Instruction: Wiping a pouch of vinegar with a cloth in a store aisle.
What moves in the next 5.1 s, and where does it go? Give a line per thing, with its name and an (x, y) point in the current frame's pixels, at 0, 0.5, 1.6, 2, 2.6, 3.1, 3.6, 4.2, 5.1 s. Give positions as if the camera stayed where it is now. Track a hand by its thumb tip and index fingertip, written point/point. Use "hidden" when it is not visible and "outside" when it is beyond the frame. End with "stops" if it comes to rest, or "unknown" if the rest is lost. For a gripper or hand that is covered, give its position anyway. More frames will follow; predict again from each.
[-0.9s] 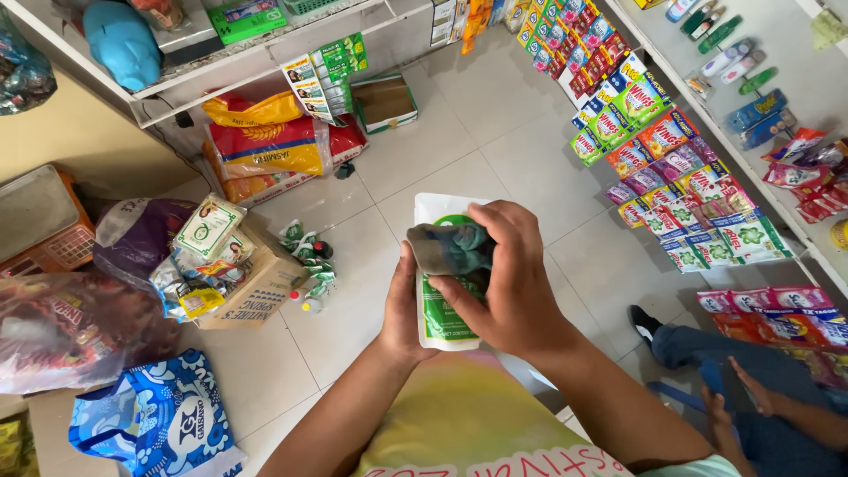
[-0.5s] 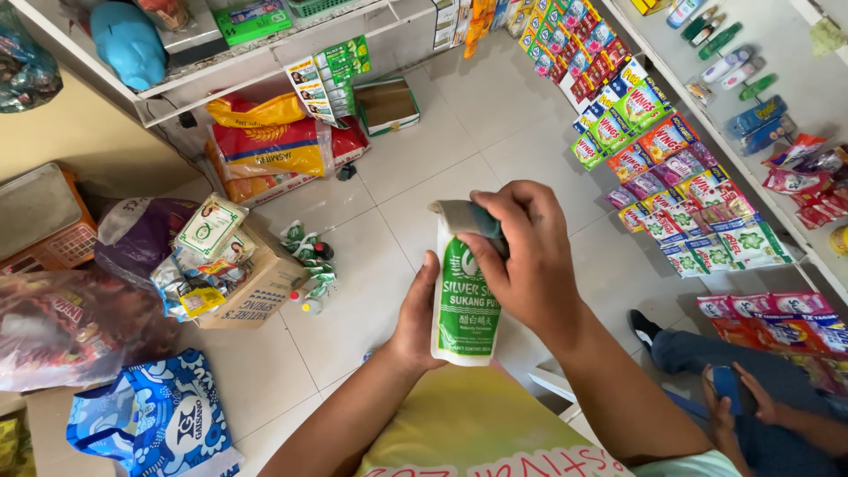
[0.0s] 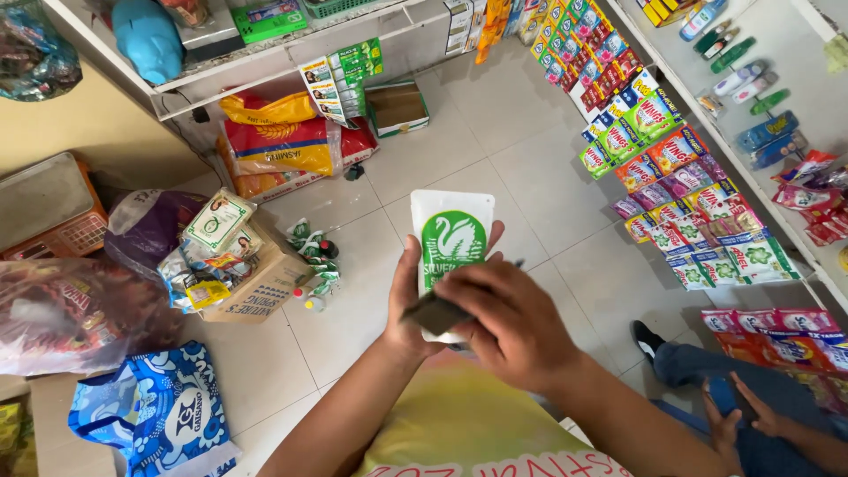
green and white vinegar pouch: (452, 262) (477, 297) (473, 280) (474, 285) (467, 274) (472, 295) (440, 256) (452, 281) (476, 296)
dark gray-green cloth: (440, 311) (491, 225) (452, 275) (453, 272) (423, 330) (469, 220) (409, 355) (439, 250) (484, 202)
left hand: (405, 236)/(483, 225) (438, 260)/(493, 264) (438, 250)/(489, 245) (428, 250)/(490, 255) (410, 242)/(499, 246) (429, 254)/(489, 258) (380, 231)/(464, 211) (417, 256)/(463, 250) (410, 270)/(501, 248)
right hand: (454, 323)/(444, 286) (510, 236)/(491, 210) (478, 286)/(454, 264) (472, 276)/(453, 262) (452, 331)/(426, 313) (489, 230)/(468, 205) (436, 348)/(405, 347) (465, 265)/(446, 238) (491, 218)/(482, 185)

